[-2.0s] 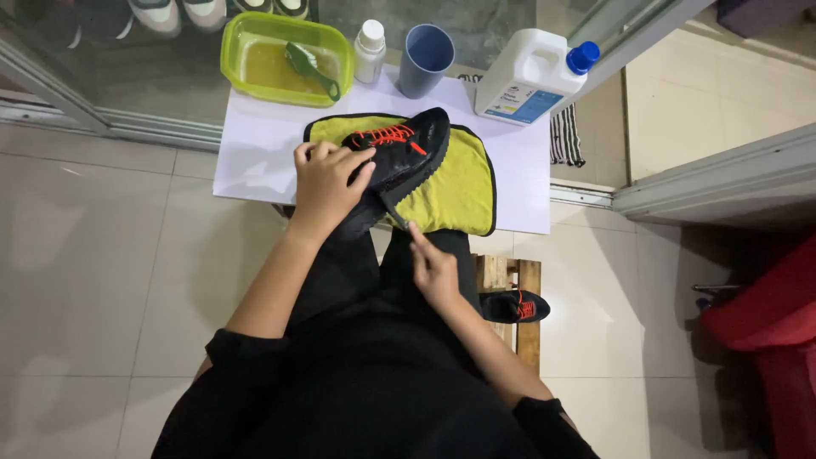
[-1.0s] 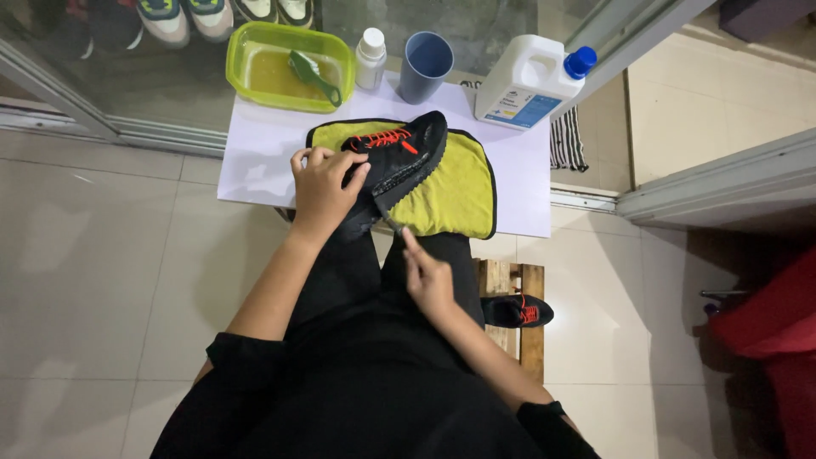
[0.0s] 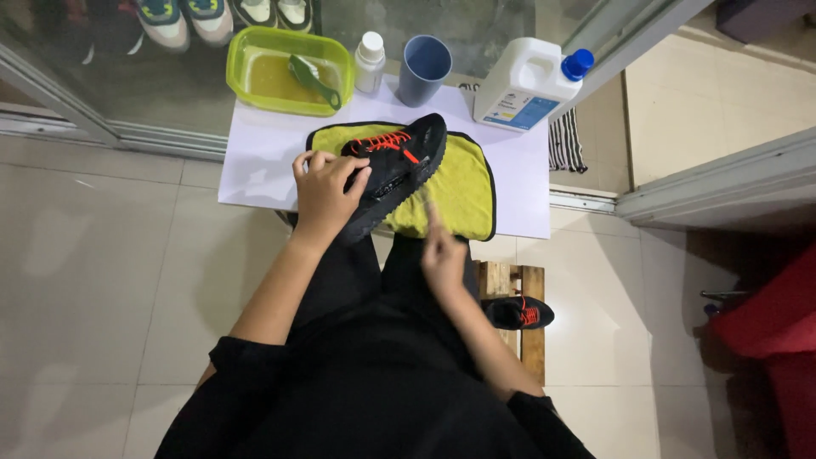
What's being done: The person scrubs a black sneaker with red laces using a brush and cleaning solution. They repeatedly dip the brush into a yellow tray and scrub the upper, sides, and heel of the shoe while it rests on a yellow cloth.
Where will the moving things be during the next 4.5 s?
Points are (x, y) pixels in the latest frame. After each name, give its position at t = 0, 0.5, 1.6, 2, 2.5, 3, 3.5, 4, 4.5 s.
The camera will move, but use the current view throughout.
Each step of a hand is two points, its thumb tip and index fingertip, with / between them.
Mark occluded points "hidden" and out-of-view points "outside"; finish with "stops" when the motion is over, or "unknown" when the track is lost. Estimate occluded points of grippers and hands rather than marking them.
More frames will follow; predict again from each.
small black brush: (426, 198) (407, 215) (406, 214) (402, 211) (409, 185) (387, 225) (395, 207) (396, 203) (403, 191)
left hand: (366, 168)/(365, 166) (364, 166)/(363, 164) (327, 164)/(336, 148) (339, 187)/(343, 172) (338, 188)/(339, 172) (353, 192)/(350, 181) (360, 196)/(360, 187) stops
right hand: (431, 228)/(423, 211) (412, 241)/(404, 234) (414, 239)/(406, 222) (405, 239)/(397, 223) (410, 222)/(407, 192) (396, 265)/(399, 229) (400, 251)/(401, 214) (403, 251)/(405, 212) (410, 236)/(410, 198)

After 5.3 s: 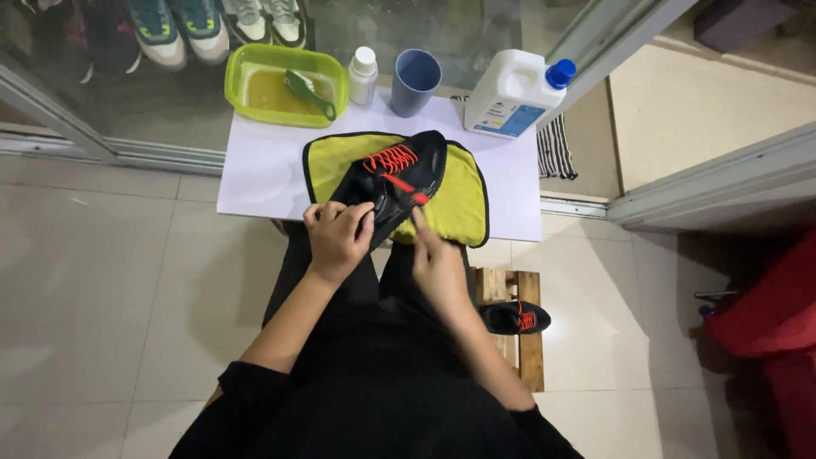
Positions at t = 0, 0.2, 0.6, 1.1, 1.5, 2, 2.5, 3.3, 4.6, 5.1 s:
small black brush: (408, 204) (427, 199) (428, 198) (418, 207) (425, 198) (438, 195) (441, 184) (433, 195) (430, 198) (414, 210)
left hand: (368, 211)/(370, 205) (364, 208)/(365, 200) (370, 204)/(362, 193) (373, 210)/(369, 199) (377, 214)/(371, 200) (375, 213)/(368, 198) (378, 216)/(372, 202) (371, 205)/(362, 190) (402, 200)/(377, 190) (400, 199)/(377, 186)
right hand: (414, 242)/(408, 209) (432, 234)/(429, 206) (433, 233)/(432, 206) (425, 240)/(422, 211) (437, 224)/(430, 202) (449, 222)/(443, 208) (452, 213)/(444, 189) (437, 236)/(438, 207) (427, 235)/(431, 207) (416, 250)/(417, 220)

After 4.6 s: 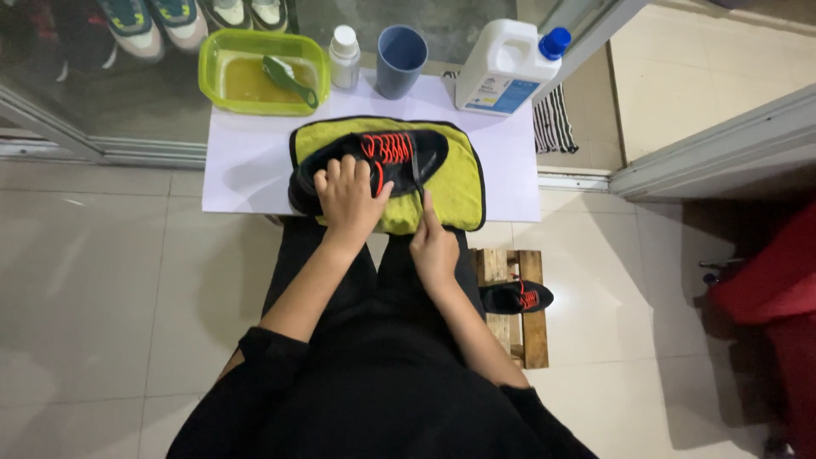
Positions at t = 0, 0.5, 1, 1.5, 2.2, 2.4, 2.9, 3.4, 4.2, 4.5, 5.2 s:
small black brush: (420, 185) (404, 198) (430, 179) (421, 177) (427, 172) (412, 193) (434, 169) (416, 180) (391, 180) (391, 176) (405, 128)
right hand: (419, 224)/(422, 194) (409, 240)/(407, 208) (427, 215)/(430, 185) (409, 225)/(420, 183) (419, 218)/(429, 179) (408, 246)/(416, 202) (430, 213)/(440, 175) (406, 221)/(411, 186) (399, 225)/(395, 189) (398, 220)/(392, 185) (414, 164)/(410, 131)

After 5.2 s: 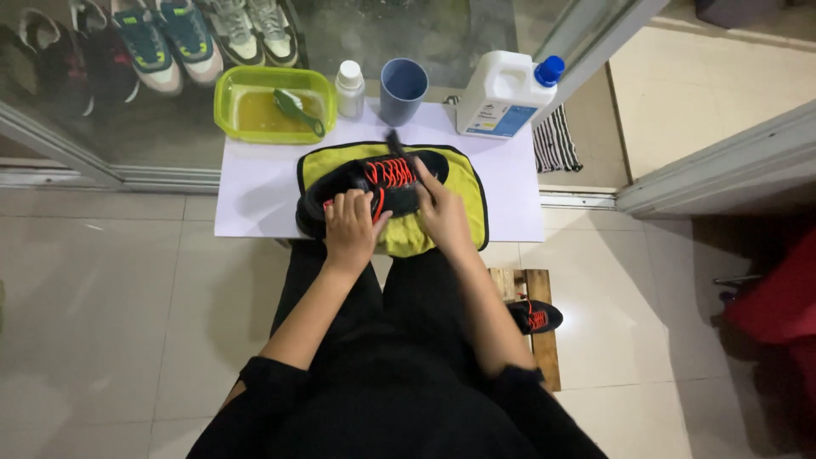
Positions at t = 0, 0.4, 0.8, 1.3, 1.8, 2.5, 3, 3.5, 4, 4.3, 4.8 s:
small black brush: (407, 156) (276, 107) (287, 101) (383, 125) (433, 194) (424, 180) (390, 188) (427, 183) (418, 204) (443, 205) (407, 220)
right hand: (416, 189)/(412, 158) (292, 116)/(285, 110) (302, 112)/(298, 103) (400, 155)/(392, 127) (439, 222)/(435, 195) (430, 216)/(426, 185) (403, 227)/(396, 199) (435, 221)/(429, 188) (422, 242)/(417, 213) (443, 240)/(441, 223) (420, 266)/(412, 233)

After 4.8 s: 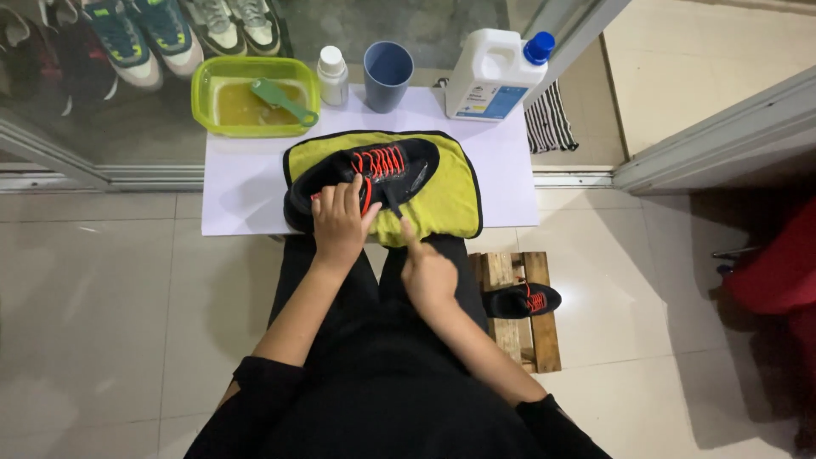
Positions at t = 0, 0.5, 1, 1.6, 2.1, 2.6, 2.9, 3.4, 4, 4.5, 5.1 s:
black sneaker with red laces: (362, 180) (363, 180) (361, 177) (359, 181) (343, 177) (342, 182) (346, 181) (352, 181) stops
small black brush: (396, 210) (436, 183) (431, 181) (457, 181) (341, 115) (264, 97) (306, 91) (406, 205) (433, 188) (444, 186) (421, 202)
left hand: (381, 204)/(358, 178) (383, 204)/(359, 177) (381, 202)/(359, 173) (357, 164)/(347, 143) (374, 196)/(363, 159) (375, 195)/(361, 166) (376, 196)/(364, 166) (384, 202)/(372, 169) (389, 199)/(375, 173) stops
right hand: (412, 256)/(402, 223) (440, 226)/(441, 188) (432, 221)/(431, 185) (455, 211)/(464, 189) (359, 140)/(354, 122) (284, 106)/(286, 106) (323, 114)/(318, 99) (416, 221)/(418, 227) (444, 208)/(447, 216) (448, 204)/(449, 213) (438, 214)/(439, 216)

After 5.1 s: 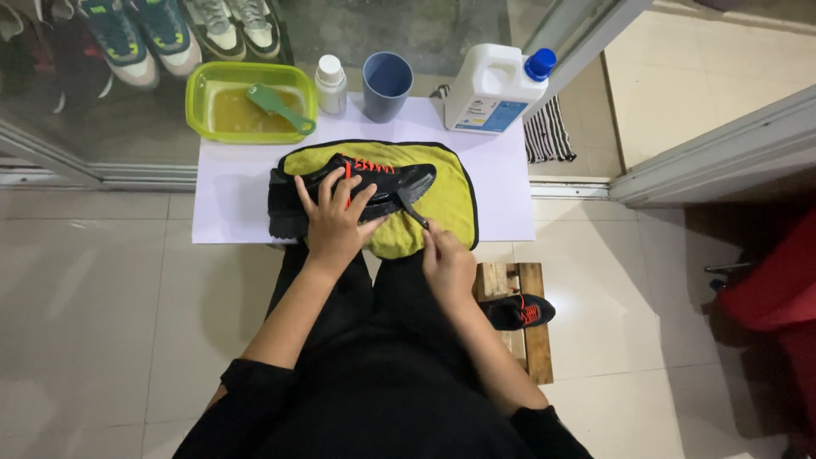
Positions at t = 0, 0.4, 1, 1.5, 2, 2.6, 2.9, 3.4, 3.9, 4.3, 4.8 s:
small black brush: (416, 214) (430, 212) (422, 206) (455, 180) (429, 208) (450, 190) (454, 187) (427, 212) (464, 197) (449, 224) (466, 226)
left hand: (383, 212)/(373, 189) (386, 214)/(373, 191) (383, 218)/(376, 192) (385, 217)/(377, 196) (382, 223)/(380, 199) (382, 226)/(380, 201) (381, 226)/(380, 200) (384, 222)/(377, 197) (410, 205)/(407, 174) (422, 212)/(408, 191) (410, 241)/(390, 210)
right hand: (432, 227)/(434, 230) (439, 231)/(441, 235) (429, 225)/(434, 228) (466, 195)/(469, 189) (441, 227)/(446, 215) (459, 206)/(459, 196) (461, 204)/(466, 194) (437, 234)/(441, 219) (472, 213)/(468, 206) (456, 238)/(449, 241) (474, 247)/(476, 229)

